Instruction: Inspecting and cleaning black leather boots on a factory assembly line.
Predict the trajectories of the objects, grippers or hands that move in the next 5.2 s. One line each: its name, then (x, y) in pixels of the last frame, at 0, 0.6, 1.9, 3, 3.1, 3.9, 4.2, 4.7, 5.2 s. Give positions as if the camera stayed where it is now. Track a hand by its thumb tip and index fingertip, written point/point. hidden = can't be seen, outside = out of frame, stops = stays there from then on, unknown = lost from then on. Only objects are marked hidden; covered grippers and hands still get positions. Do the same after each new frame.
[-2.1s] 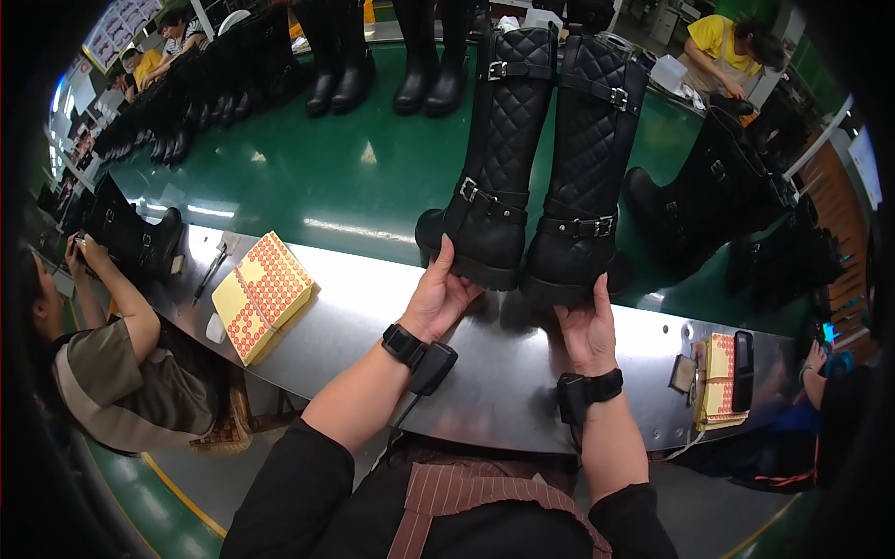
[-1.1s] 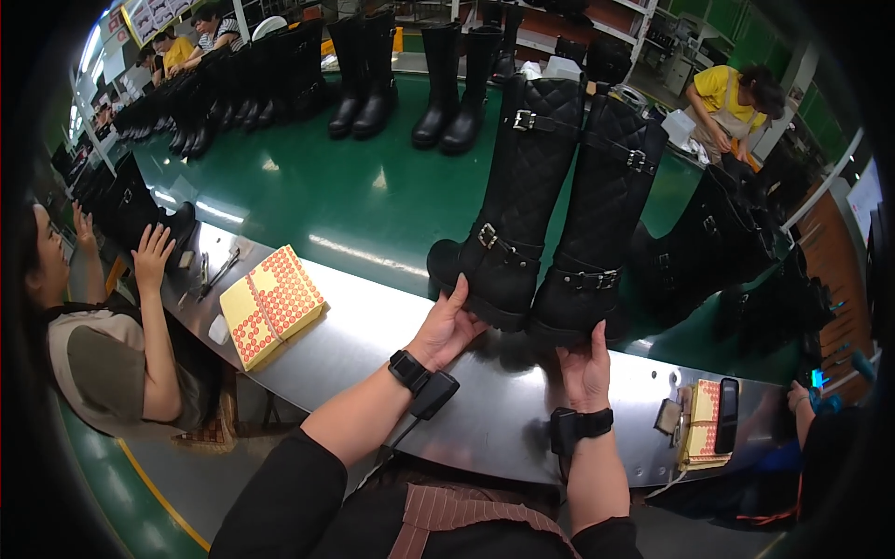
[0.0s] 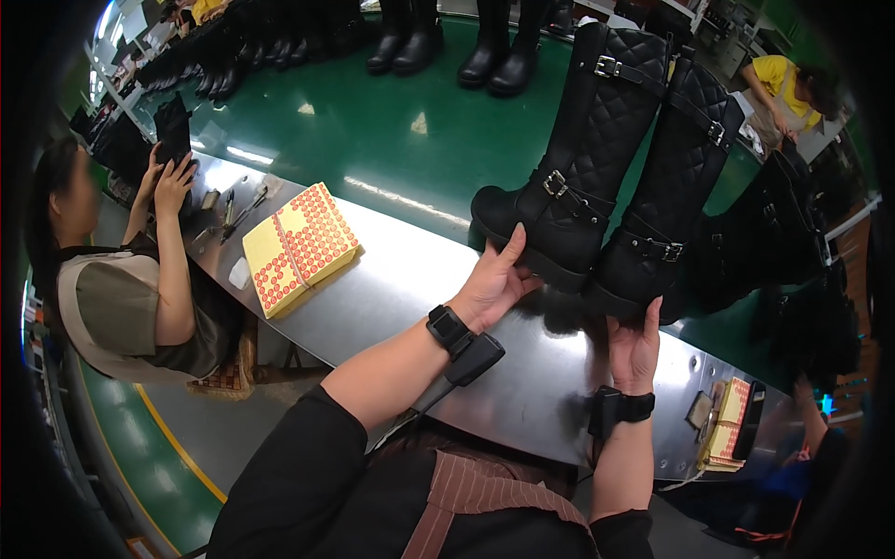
black quilted buckle boot: (576, 168) (590, 171) (578, 208) (652, 73) (638, 73) (615, 79) stops
black quilted buckle boot: (667, 198) (683, 204) (707, 267) hidden hidden (578, 69) stops
left hand: (520, 226)/(531, 221) (518, 228)/(556, 235) (525, 235)/(573, 242) (486, 232)/(498, 235) (496, 231)/(505, 236) (491, 220)/(497, 226) (466, 69)/(474, 72) (430, 77)/(412, 73) (438, 68)/(429, 64)
right hand: (661, 301)/(643, 278) (664, 310)/(644, 280) (616, 326)/(642, 291) (609, 97)/(624, 95) (615, 105)/(632, 96) (644, 430)/(654, 413) (614, 431)/(616, 432) (608, 426)/(609, 447) (610, 434)/(610, 455)

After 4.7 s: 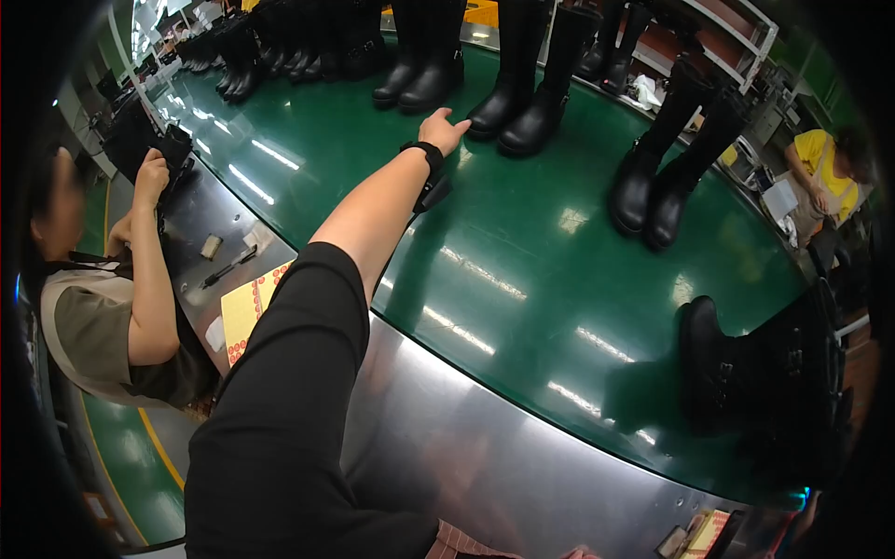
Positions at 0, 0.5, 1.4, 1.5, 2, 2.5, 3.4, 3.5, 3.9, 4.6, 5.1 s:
black quilted zippered boot: hidden hidden hidden hidden hidden hidden (806, 412) (806, 412) (806, 412) (806, 412) (781, 374)
left hand: (473, 125)/(454, 114) (484, 114)/(475, 107) (478, 110)/(469, 108) (489, 116)/(470, 108) (483, 136)/(468, 107) (486, 119)/(479, 128) (415, 462)/(417, 471) (413, 459)/(415, 467) (404, 442)/(408, 453) (395, 433)/(403, 448) (411, 446)/(414, 457)

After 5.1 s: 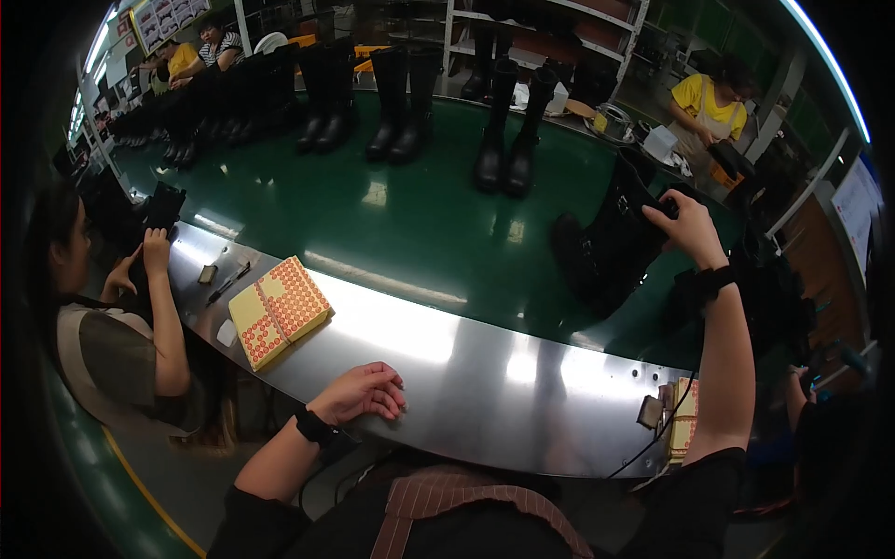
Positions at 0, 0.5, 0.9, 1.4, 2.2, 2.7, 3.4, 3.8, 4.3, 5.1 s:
black quilted zippered boot: (604, 245) (559, 326) (491, 313) (434, 308) (301, 266) stops
black quilted zippered boot: (646, 235) (632, 322) (640, 356) (653, 370) stops
left hand: (391, 373)/(397, 384) (540, 429)/(523, 299) (464, 403)/(472, 333) (447, 394)/(444, 363) (366, 398)/(334, 396) (498, 193)/(491, 167) (498, 187)/(489, 150) (505, 187)/(481, 146) (508, 194)/(486, 175) (335, 401)/(316, 373)
right hand: (646, 209)/(660, 205) (599, 379)/(629, 334) (696, 383)/(698, 362) (704, 406)/(743, 369) (514, 431)/(515, 424) (523, 422)/(513, 417) (526, 429)/(517, 427) (526, 433)/(516, 428) (527, 428)/(519, 425) (528, 466)/(526, 459)

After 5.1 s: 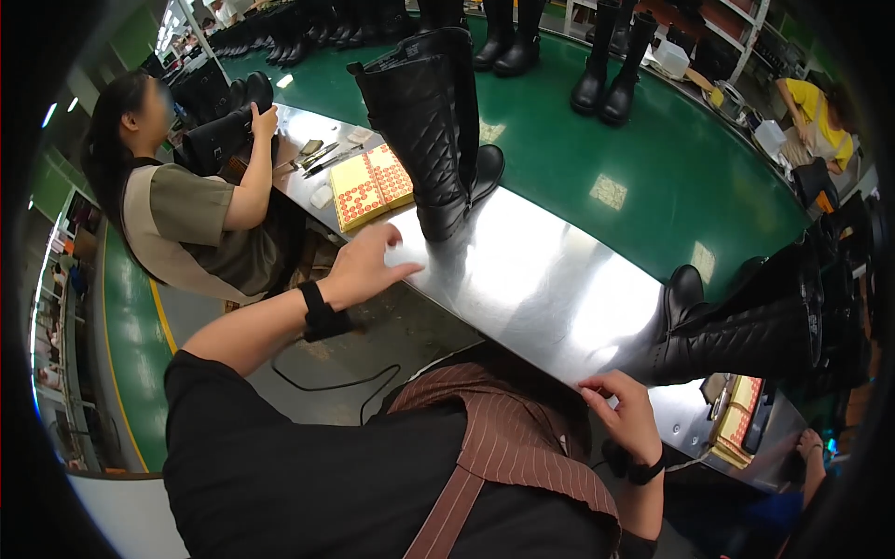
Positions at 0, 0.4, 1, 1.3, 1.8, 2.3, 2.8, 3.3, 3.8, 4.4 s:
black quilted zippered boot: (431, 140) (428, 126) (476, 133) (518, 151) (463, 165) (501, 177) (519, 186) (547, 181) (533, 172) (533, 172)
black quilted zippered boot: (734, 324) (734, 324) (734, 324) (749, 330) (722, 324) (722, 324) (722, 324) (722, 324) (722, 324) (714, 317)
left hand: (414, 274)/(402, 242) (412, 123)/(409, 59) (416, 121)/(429, 94) (478, 146)/(495, 108) (466, 278)/(449, 202) (510, 283)/(509, 259) (508, 298)/(512, 270) (515, 295)/(514, 265) (509, 278)/(497, 275) (623, 348)/(607, 348)
right hand: (588, 393)/(588, 385) (556, 361)/(555, 353) (753, 372)/(804, 350) (772, 381)/(791, 346) (681, 432)/(756, 401) (577, 340)/(577, 329) (530, 281)/(527, 300) (605, 221)/(577, 250) (625, 381)/(683, 358) (626, 365)/(644, 341)

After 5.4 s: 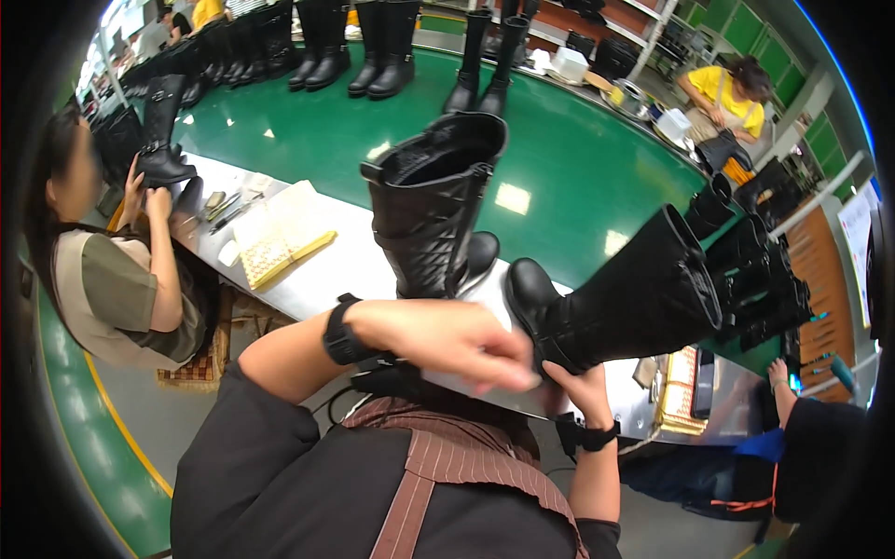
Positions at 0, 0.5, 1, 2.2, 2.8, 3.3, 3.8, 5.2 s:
black quilted zippered boot: (434, 210) (450, 220) (468, 193) (628, 116) (580, 105) stops
black quilted zippered boot: (615, 305) (577, 291) (504, 271) (591, 125) (549, 96) stops
left hand: (524, 386)/(503, 390) (443, 324)/(445, 273) (436, 315)/(465, 274) (426, 233)/(437, 227) (421, 229)/(431, 227) (419, 221)/(431, 218) (424, 222)/(431, 219) (414, 229)/(426, 221)
right hand: (547, 365)/(557, 337) (491, 361)/(510, 335) (503, 373)/(532, 321) (578, 149)/(604, 147) (549, 174)/(569, 160) (591, 403)/(582, 365) (600, 341)/(587, 335) (581, 278)/(566, 271)

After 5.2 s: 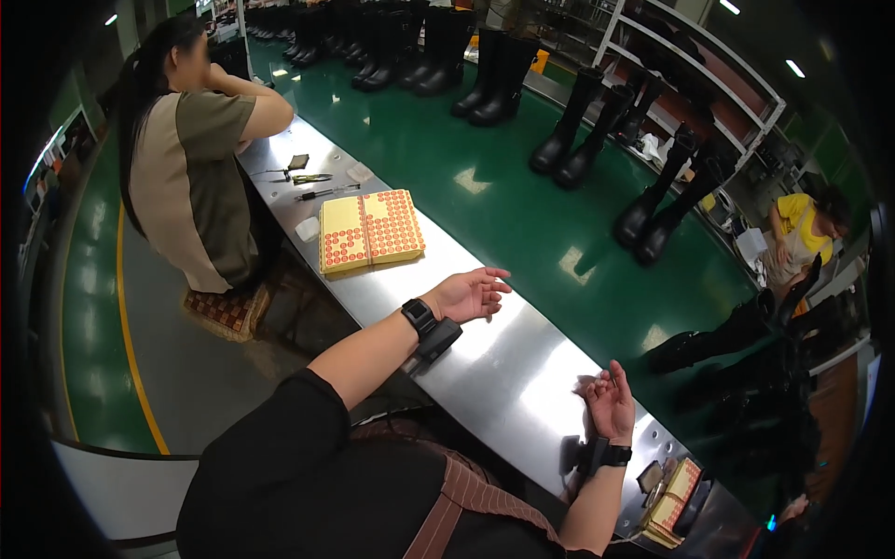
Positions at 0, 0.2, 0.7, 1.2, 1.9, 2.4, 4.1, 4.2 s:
left hand: (491, 274)/(504, 270) (492, 276)/(505, 274) (493, 297)/(510, 270) (496, 284)/(507, 280) (477, 273)/(489, 270) (480, 275)/(492, 271) (495, 288)/(506, 285) (496, 288)/(508, 286)
right hand: (624, 370)/(613, 359) (621, 370)/(610, 360) (623, 375)/(613, 365) (623, 370)/(611, 360) (608, 364)/(595, 354) (608, 365)/(596, 355) (621, 373)/(609, 363) (621, 378)/(610, 367)

